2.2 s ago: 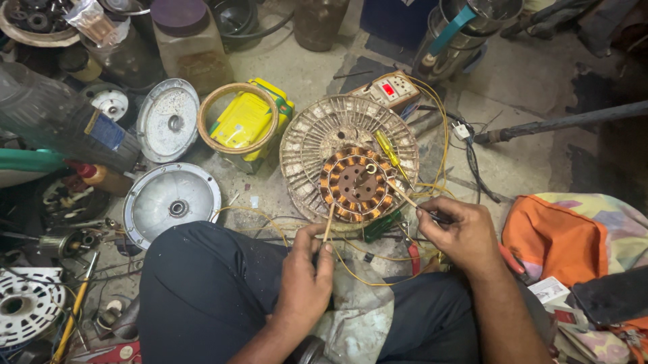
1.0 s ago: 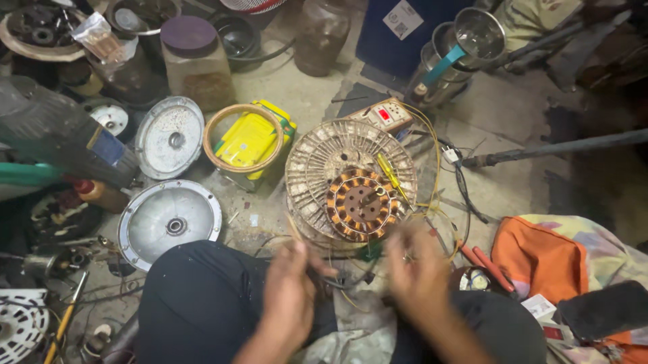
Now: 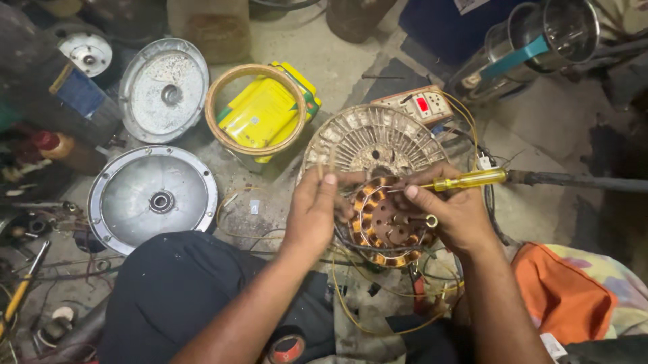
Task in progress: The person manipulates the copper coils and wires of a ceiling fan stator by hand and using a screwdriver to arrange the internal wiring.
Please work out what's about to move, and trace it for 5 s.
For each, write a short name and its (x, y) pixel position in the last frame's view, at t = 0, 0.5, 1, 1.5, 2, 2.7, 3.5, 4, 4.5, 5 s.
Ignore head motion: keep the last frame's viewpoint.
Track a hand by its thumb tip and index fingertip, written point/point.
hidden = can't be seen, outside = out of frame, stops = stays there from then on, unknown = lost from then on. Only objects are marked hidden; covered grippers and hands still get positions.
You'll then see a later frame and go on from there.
yellow-handled screwdriver: (461, 182) (456, 187) (452, 192) (453, 191) (452, 196) (449, 196) (454, 197) (359, 323) (505, 277) (488, 204)
tan test probe with wire: (320, 168) (316, 171) (318, 172) (319, 171) (320, 170) (319, 169) (318, 172) (325, 237) (329, 229) (347, 227)
tan test probe with wire: (332, 163) (329, 166) (330, 168) (332, 168) (333, 168) (332, 168) (331, 169) (343, 245) (389, 217) (423, 197)
left hand: (337, 176)/(352, 180) (328, 180)/(340, 185) (330, 183)/(341, 190) (332, 182)/(344, 189) (333, 184)/(344, 189) (332, 182)/(341, 189) (332, 184)/(342, 191) (342, 268)/(363, 267) (334, 256)/(348, 237) (332, 237)/(329, 227)
right hand: (412, 190)/(415, 186) (406, 192)/(414, 192) (399, 195)/(403, 193) (399, 197)/(403, 195) (398, 197)/(404, 196) (398, 198)/(405, 196) (408, 195)/(411, 195) (362, 338)/(369, 306) (478, 284)/(476, 272) (471, 219)/(462, 230)

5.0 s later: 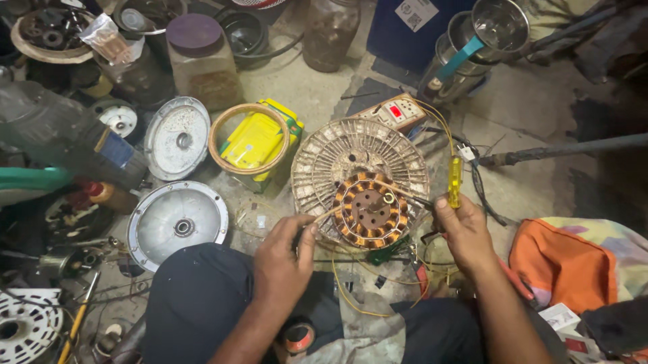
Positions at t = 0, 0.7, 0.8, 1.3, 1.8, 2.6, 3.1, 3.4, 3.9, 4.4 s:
tan test probe with wire: (322, 217) (316, 214) (318, 216) (317, 215) (314, 216) (313, 216) (311, 216) (341, 217) stops
tan test probe with wire: (397, 189) (393, 195) (391, 195) (394, 195) (393, 195) (387, 198) stops
left hand: (311, 227)/(308, 220) (305, 227)/(301, 218) (305, 229)/(301, 221) (306, 228)/(302, 221) (302, 230)/(298, 224) (302, 230)/(297, 225) (299, 228)/(296, 224) (325, 233)/(321, 224) stops
right hand: (440, 200)/(437, 212) (439, 202)/(434, 212) (438, 202)/(434, 213) (438, 201)/(434, 211) (437, 201)/(432, 211) (430, 206)/(426, 213) stops

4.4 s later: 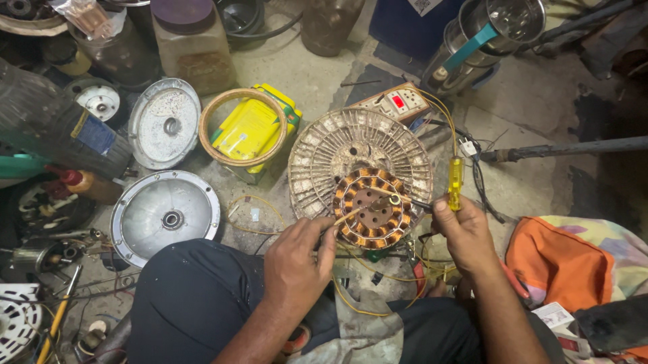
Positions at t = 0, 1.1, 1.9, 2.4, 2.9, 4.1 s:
yellow-handled screwdriver: (455, 187) (454, 188) (397, 294) (460, 259) (357, 215) (356, 203)
copper-wound fan stator: (372, 208) (372, 208) (372, 208) (372, 208) (376, 199) (369, 194)
tan test probe with wire: (347, 216) (344, 217) (356, 252) (290, 200) (293, 196) (282, 191)
tan test probe with wire: (392, 194) (391, 195) (366, 268) (298, 197) (302, 193) (289, 191)
left hand: (332, 234)/(329, 223) (329, 232)/(327, 221) (353, 271)/(365, 268) (299, 210)/(310, 223) (313, 201)/(315, 204) (298, 194)/(303, 196)
right hand: (438, 204)/(433, 211) (436, 205)/(431, 212) (397, 302)/(396, 294) (427, 271)/(434, 265) (353, 226)/(361, 214) (344, 211)/(355, 195)

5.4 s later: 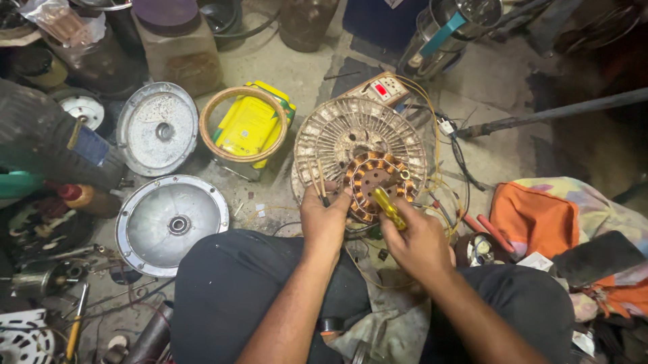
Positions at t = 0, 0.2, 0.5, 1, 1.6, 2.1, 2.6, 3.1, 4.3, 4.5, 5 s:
yellow-handled screwdriver: (390, 210) (393, 216) (494, 189) (421, 225) (419, 220) stops
tan test probe with wire: (313, 182) (311, 182) (312, 185) (318, 190) (321, 189) stops
right hand: (385, 219)/(385, 206) (384, 222)/(386, 204) (466, 185)/(444, 195) (387, 217)/(390, 209) (382, 210)/(387, 206) stops

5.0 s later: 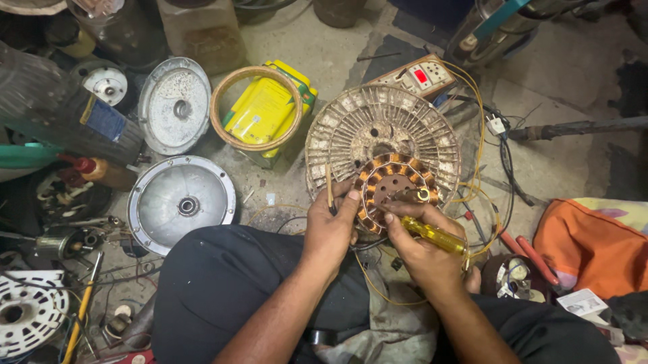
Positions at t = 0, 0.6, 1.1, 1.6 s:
yellow-handled screwdriver: (429, 234) (430, 235) (479, 298) (386, 321)
tan test probe with wire: (329, 186) (328, 186) (311, 201) (337, 226)
tan test probe with wire: (331, 188) (330, 188) (315, 203) (358, 227)
left hand: (355, 192)/(356, 187) (354, 193)/(355, 187) (310, 207)/(328, 216) (346, 248)/(358, 257)
right hand: (390, 218)/(395, 210) (389, 219)/(395, 212) (439, 264)/(430, 259) (375, 293)/(379, 275)

